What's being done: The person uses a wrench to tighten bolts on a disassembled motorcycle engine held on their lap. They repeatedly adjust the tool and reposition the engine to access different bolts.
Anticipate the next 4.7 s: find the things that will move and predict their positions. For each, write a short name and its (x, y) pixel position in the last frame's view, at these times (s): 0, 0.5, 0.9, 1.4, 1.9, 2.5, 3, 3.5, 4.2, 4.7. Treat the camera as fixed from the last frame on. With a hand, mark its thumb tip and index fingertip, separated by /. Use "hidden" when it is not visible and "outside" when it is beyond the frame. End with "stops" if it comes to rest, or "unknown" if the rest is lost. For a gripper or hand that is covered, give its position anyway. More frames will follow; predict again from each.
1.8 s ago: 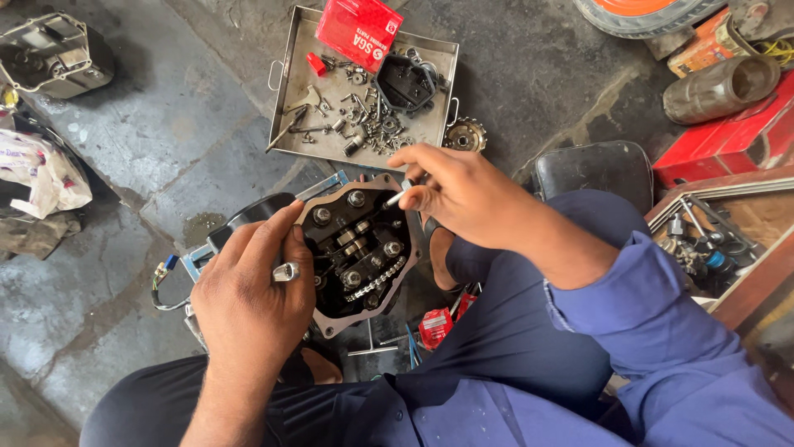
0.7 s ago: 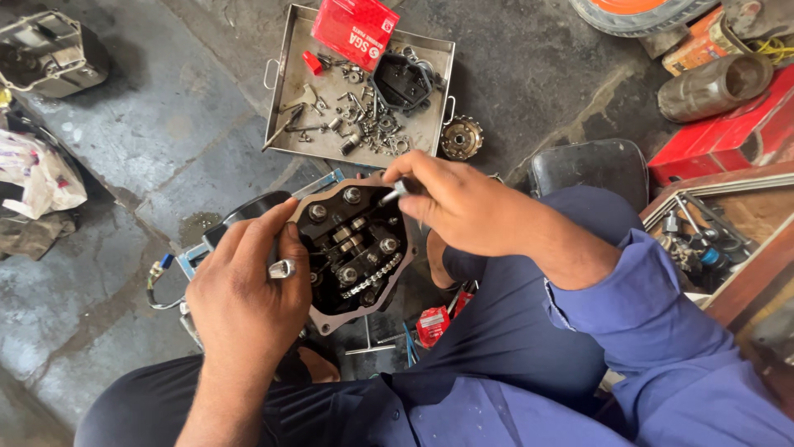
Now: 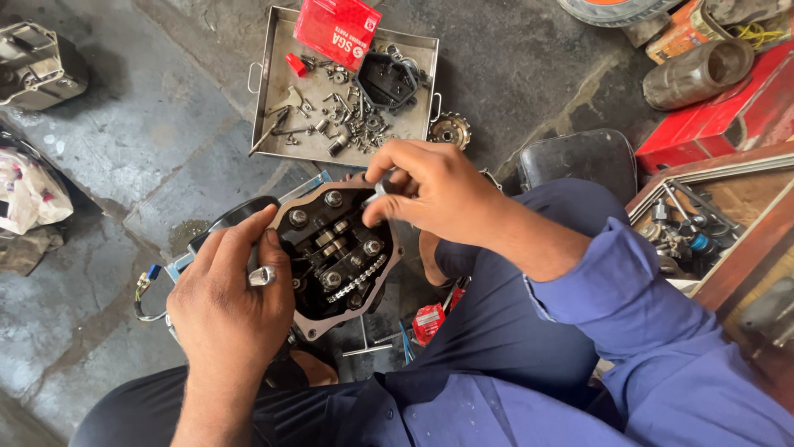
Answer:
silver ring wrench: (261, 277) (259, 278) (263, 277) (267, 276) (269, 274) (267, 274) (269, 264) (267, 259) (264, 271) (262, 277)
small tappet adjuster tool with knurled knob: (377, 194) (380, 190) (383, 187) (385, 184) (382, 194) (374, 199) (370, 195) (368, 193) (396, 208) (398, 221)
right hand: (368, 212)/(377, 182) (370, 200)/(410, 190) (365, 200)/(376, 180) (375, 199)/(411, 187) (397, 196)/(380, 175) (371, 185)/(411, 188) (368, 182)/(405, 194) (366, 173)/(398, 190) (394, 223)/(386, 210) (385, 232)/(378, 220)

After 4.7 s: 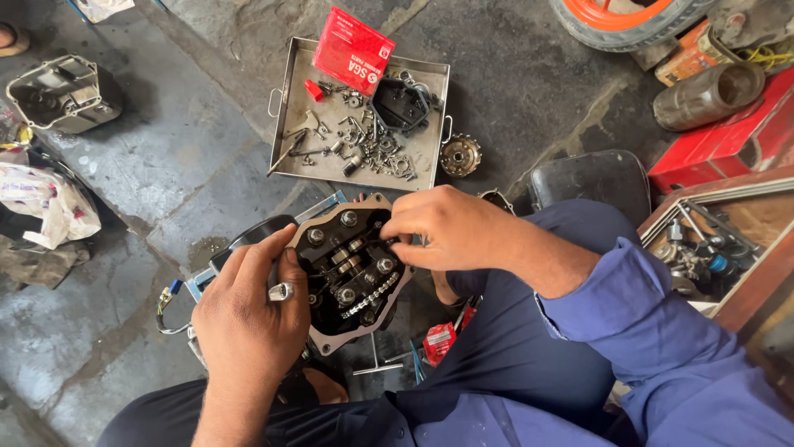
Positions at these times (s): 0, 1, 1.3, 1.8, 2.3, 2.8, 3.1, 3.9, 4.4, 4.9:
motorcycle engine with open cylinder head: (328, 271) (319, 276) (295, 301) (278, 317) (312, 331) (307, 339) (281, 319) (294, 320) (285, 331) (286, 343)
silver ring wrench: (279, 292) (266, 296) (226, 327) (196, 328) (274, 335) (258, 337) (224, 422) (359, 418) (407, 416) (405, 368)
small tappet adjuster tool with knurled knob: (409, 240) (399, 241) (388, 276) hidden hidden hidden hidden hidden hidden hidden
left hand: (291, 252)/(288, 230) (280, 257)/(277, 242) (245, 286)/(248, 271) (219, 293)/(221, 281) (288, 317)/(292, 297) (281, 309)/(288, 292) (249, 365)/(248, 356) (316, 324)/(308, 322) (407, 432)/(396, 435) (416, 398)/(406, 386)
right hand: (397, 250)/(391, 239) (391, 253)/(384, 241) (377, 291)/(372, 277) (350, 285)/(350, 269) (356, 293)/(358, 273) (342, 301)/(347, 277) (339, 288)/(353, 283) (392, 225)/(386, 255) (407, 241)/(406, 272) (424, 261)/(422, 285)

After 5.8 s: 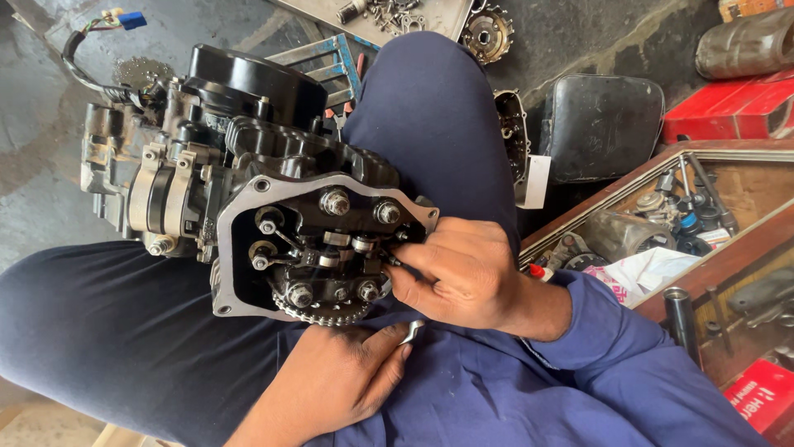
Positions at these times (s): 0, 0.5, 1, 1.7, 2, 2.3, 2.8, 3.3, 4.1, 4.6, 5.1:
silver ring wrench: (411, 333) (412, 333) (402, 293) (374, 342) (368, 336) (383, 325) (394, 318) (409, 313) (413, 321) stops
small tappet adjuster tool with knurled knob: (407, 267) (397, 263) hidden hidden hidden hidden hidden hidden (420, 272) stops
left hand: (404, 356)/(403, 331) (404, 355)/(406, 332) (402, 316)/(399, 289) (347, 407)/(353, 348) (330, 407)/(348, 346) (380, 380)/(373, 315) (409, 357)/(413, 334) (427, 340)/(431, 329) (432, 343)/(430, 335) stops
right hand: (393, 266)/(401, 255) (393, 268)/(400, 260) (422, 274)/(422, 262) (409, 273)/(408, 272) (406, 271)/(402, 267) (405, 270)/(398, 266) (426, 256)/(410, 250) (432, 285)/(433, 253) (403, 313)/(430, 263) (401, 308)/(440, 255) (399, 310)/(438, 258)

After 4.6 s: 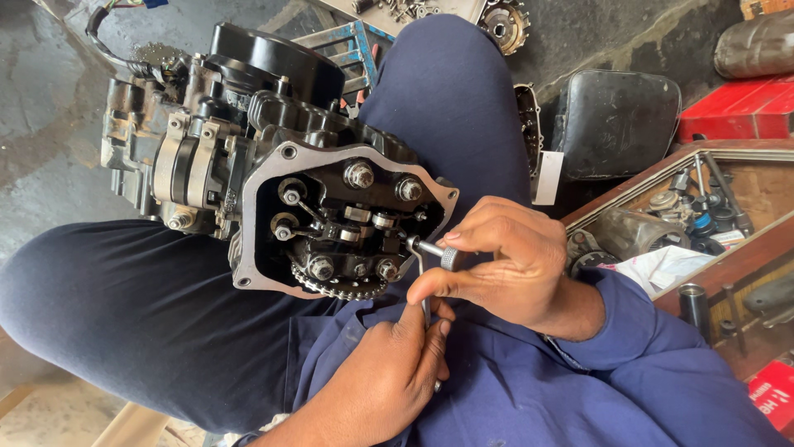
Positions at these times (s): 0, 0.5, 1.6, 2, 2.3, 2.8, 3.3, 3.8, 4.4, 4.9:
motorcycle engine with open cylinder head: (275, 171) (275, 171) (275, 171) (275, 171) (275, 171) (275, 171) (275, 171) (275, 171) (269, 169) (237, 183)
silver ring wrench: (426, 310) (425, 310) (374, 301) (410, 316) (394, 309) (419, 276) (429, 283) (430, 286) (404, 286) (410, 278)
small tappet adjuster tool with knurled knob: (439, 255) (437, 254) (421, 247) (464, 268) (432, 270) (461, 270) (478, 264) (471, 252) (451, 242) (449, 202)
left hand: (444, 331)/(445, 324) (444, 331)/(443, 327) (354, 351)/(356, 324) (387, 377)/(398, 322) (387, 356)/(383, 305) (434, 322)/(415, 257) (449, 320)/(433, 282) (459, 308)/(442, 268) (426, 291)/(422, 328) (426, 293)/(422, 318)
right hand: (415, 294)/(457, 240) (413, 296)/(455, 243) (407, 284)/(431, 255) (436, 291)/(456, 252) (410, 285)/(432, 254) (434, 281)/(464, 250) (441, 259)/(434, 241) (431, 253)/(431, 247) (412, 239)/(404, 240) (405, 202)/(412, 136)

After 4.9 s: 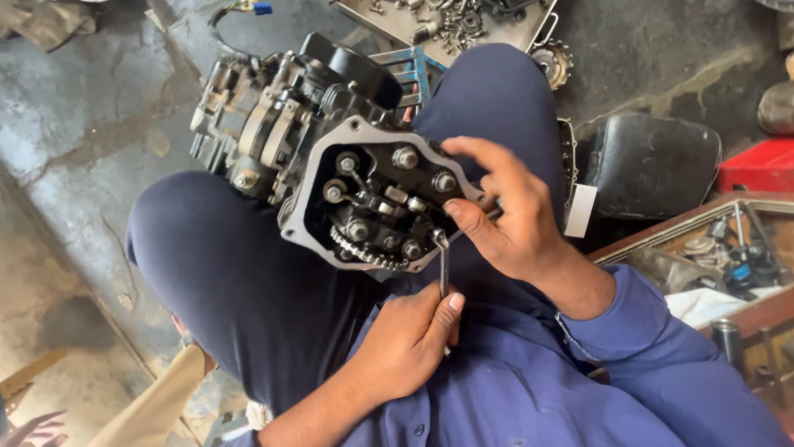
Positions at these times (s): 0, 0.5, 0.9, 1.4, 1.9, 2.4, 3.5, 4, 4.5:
motorcycle engine with open cylinder head: (329, 155) (332, 154) (322, 150) (315, 163) (314, 159) (322, 163) (319, 140) (321, 145) (321, 151)
silver ring wrench: (444, 279) (430, 278) (409, 284) (393, 292) (430, 340) (213, 93) (230, 156) (235, 166) (238, 161)
small tappet adjuster tool with knurled knob: (491, 209) hidden hidden hidden (478, 233) hidden hidden (488, 159) hidden
left hand: (459, 294)/(451, 320) (444, 301)/(432, 328) (417, 304)/(396, 346) (400, 325)/(379, 340) (410, 364)/(382, 367) (225, 106)/(199, 87) (241, 171)/(222, 189) (245, 183)/(229, 195) (243, 183)/(249, 188)
right hand: (451, 203)/(463, 148) (451, 195)/(445, 138) (438, 208)/(435, 155) (426, 228)/(427, 171) (441, 216)/(447, 171) (425, 230)/(430, 153) (426, 105)/(405, 59) (449, 140)/(447, 114) (447, 129)/(446, 118)

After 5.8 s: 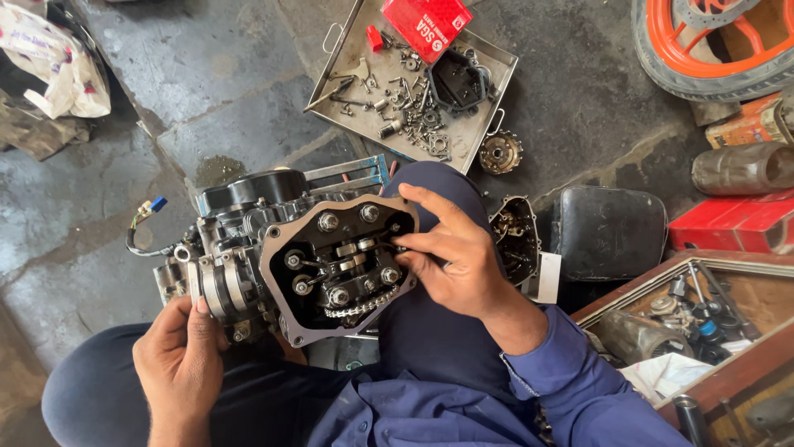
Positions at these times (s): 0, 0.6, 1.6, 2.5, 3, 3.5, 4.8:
motorcycle engine with open cylinder head: (292, 261) (292, 261) (292, 261) (321, 256) (311, 255) (310, 252) (291, 264)
silver ring wrench: (193, 282) (193, 283) hidden (429, 250) (419, 245) (415, 242) (429, 261)
left hand: (203, 302)/(220, 306) (204, 302)/(220, 306) (379, 367)/(382, 343) (335, 249)/(311, 210) (326, 249)/(308, 206) (309, 265)/(302, 208) (482, 294)/(494, 300)
right hand: (401, 254)/(404, 239) (401, 228)/(395, 215) (455, 285)/(436, 278) (438, 276)/(449, 267) (432, 270)/(444, 266) (431, 258)/(437, 255) (447, 267)/(442, 242)

